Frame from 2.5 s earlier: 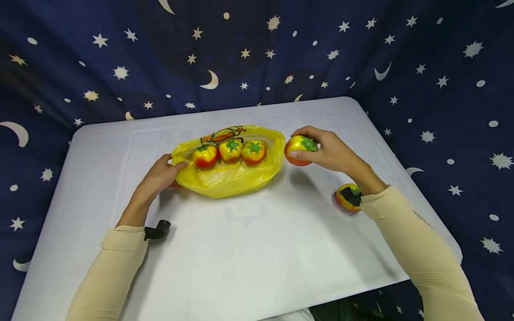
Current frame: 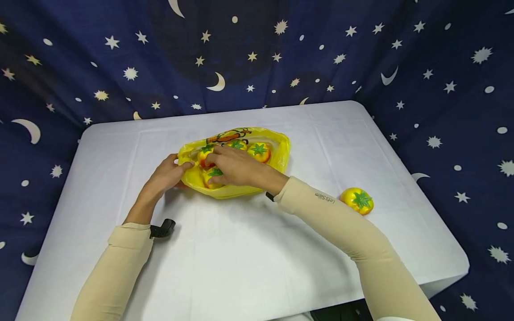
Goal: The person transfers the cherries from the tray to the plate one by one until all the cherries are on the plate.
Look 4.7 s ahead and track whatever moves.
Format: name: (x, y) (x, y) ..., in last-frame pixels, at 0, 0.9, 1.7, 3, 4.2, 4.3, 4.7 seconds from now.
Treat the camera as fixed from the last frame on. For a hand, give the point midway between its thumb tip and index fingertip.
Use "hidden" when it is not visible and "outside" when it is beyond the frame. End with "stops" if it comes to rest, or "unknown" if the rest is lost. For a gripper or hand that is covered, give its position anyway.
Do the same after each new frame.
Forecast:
yellow-red toy tomato: (357, 202) (357, 202) (357, 202) (355, 200) (321, 177) (316, 175) (285, 161)
right hand: (217, 175) (301, 151) (360, 181) (353, 199) (319, 178) (315, 176) (282, 164)

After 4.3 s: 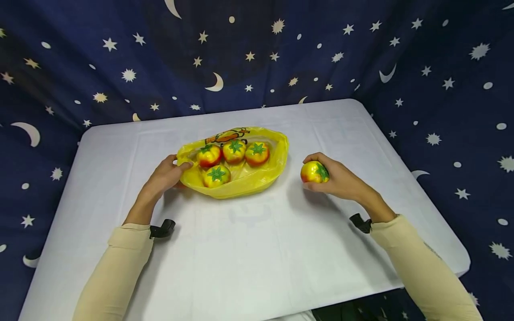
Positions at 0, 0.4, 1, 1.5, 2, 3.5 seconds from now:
yellow-red toy tomato: (315, 174) (283, 160) (243, 155) (239, 168) (237, 172) (241, 175)
right hand: (314, 174) (281, 163) (242, 154) (242, 170) (241, 172) (251, 160)

